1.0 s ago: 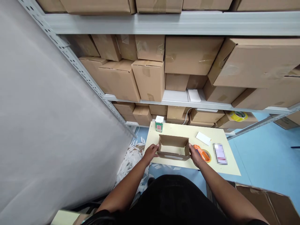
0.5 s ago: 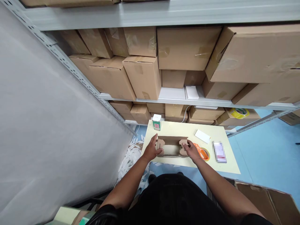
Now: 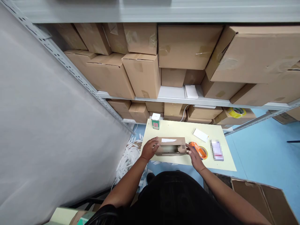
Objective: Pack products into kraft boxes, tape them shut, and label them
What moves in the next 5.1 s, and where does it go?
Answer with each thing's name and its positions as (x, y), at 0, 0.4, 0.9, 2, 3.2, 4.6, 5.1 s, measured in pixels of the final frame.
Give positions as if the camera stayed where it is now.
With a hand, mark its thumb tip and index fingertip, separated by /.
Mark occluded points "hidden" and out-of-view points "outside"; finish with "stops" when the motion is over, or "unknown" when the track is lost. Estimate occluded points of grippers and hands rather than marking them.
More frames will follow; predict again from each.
small kraft cardboard box: (171, 146) (170, 147) (172, 146) (173, 149) (172, 155) (169, 156) (169, 156)
orange and blue tape dispenser: (200, 151) (200, 151) (198, 149) (199, 150) (174, 143) (170, 145) (168, 145)
left hand: (158, 144)/(159, 143) (159, 145)/(160, 143) (159, 144)/(161, 143) (162, 148)/(166, 143) (163, 147)/(165, 146) (160, 140)/(163, 143) (161, 142)/(162, 143)
right hand: (188, 150)/(185, 146) (183, 145)/(185, 144) (192, 148)/(193, 150) (183, 149)/(182, 148) (174, 143)/(180, 146) (169, 144)/(175, 146) (169, 144)/(174, 147)

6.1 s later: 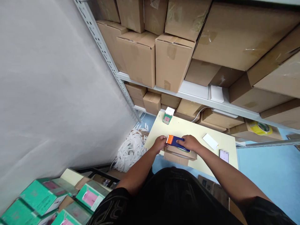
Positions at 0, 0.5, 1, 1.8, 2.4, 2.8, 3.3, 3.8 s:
small kraft cardboard box: (179, 154) (179, 154) (181, 154) (183, 153) (185, 147) stops
orange and blue tape dispenser: (177, 142) (183, 145) (182, 145) (185, 146) (217, 158) (213, 158) (208, 163) (206, 169)
left hand: (169, 137)/(167, 140) (166, 139)/(165, 141) (170, 143)/(169, 139) (172, 156)/(177, 136) (169, 153)/(174, 135) stops
right hand: (176, 141)/(182, 144) (182, 143)/(187, 147) (181, 143)/(186, 147) (183, 144)/(188, 147) (215, 155)/(221, 162) (210, 155)/(216, 160) (202, 153)/(205, 160) (210, 165)/(205, 171)

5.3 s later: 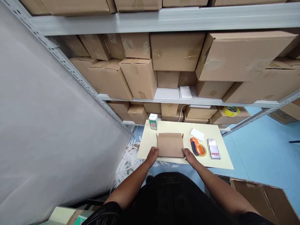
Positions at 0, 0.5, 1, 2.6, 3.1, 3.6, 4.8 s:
small kraft cardboard box: (170, 145) (172, 145) (170, 147) (158, 151) (120, 224) outside outside
right hand: (183, 148)/(182, 152) (183, 139)/(181, 141) (183, 147)/(183, 149) (171, 144)/(170, 143) (135, 195)/(135, 188) outside outside

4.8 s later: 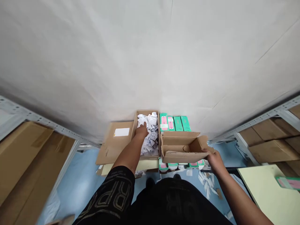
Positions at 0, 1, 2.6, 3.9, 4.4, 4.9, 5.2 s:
small kraft cardboard box: (184, 148) (183, 149) (224, 160) outside outside stops
green and white product carton: (289, 182) (289, 182) (289, 182) (289, 182) (289, 182) (286, 171) (281, 167)
crumpled white paper scraps: hidden (143, 131) (207, 155) (293, 210) (287, 200) (290, 204) (290, 204)
left hand: (149, 132)/(145, 124) (145, 146)/(146, 140) (202, 154)/(206, 139) (296, 200)/(296, 194) (292, 192)/(290, 188) outside outside

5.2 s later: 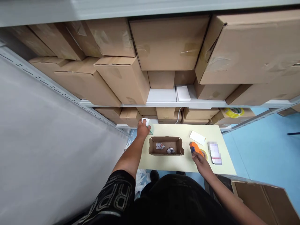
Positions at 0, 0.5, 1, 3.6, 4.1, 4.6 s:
small kraft cardboard box: (166, 146) (166, 146) (166, 146) (153, 171) outside outside
green and white product carton: (147, 126) (152, 129) (165, 145) (154, 172) outside outside
left hand: (149, 126)/(146, 122) (139, 128)/(135, 128) (153, 145)/(150, 143) (140, 208)/(143, 201) outside unknown
right hand: (192, 156)/(192, 153) (180, 141)/(179, 137) unknown

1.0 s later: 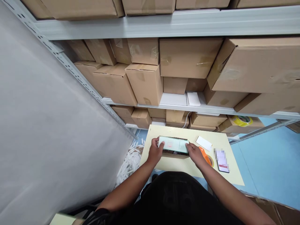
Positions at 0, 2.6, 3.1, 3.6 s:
small kraft cardboard box: (173, 151) (161, 169) outside outside
green and white product carton: (173, 145) (161, 170) outside outside
left hand: (163, 142)/(160, 141) (148, 201)/(149, 196) outside unknown

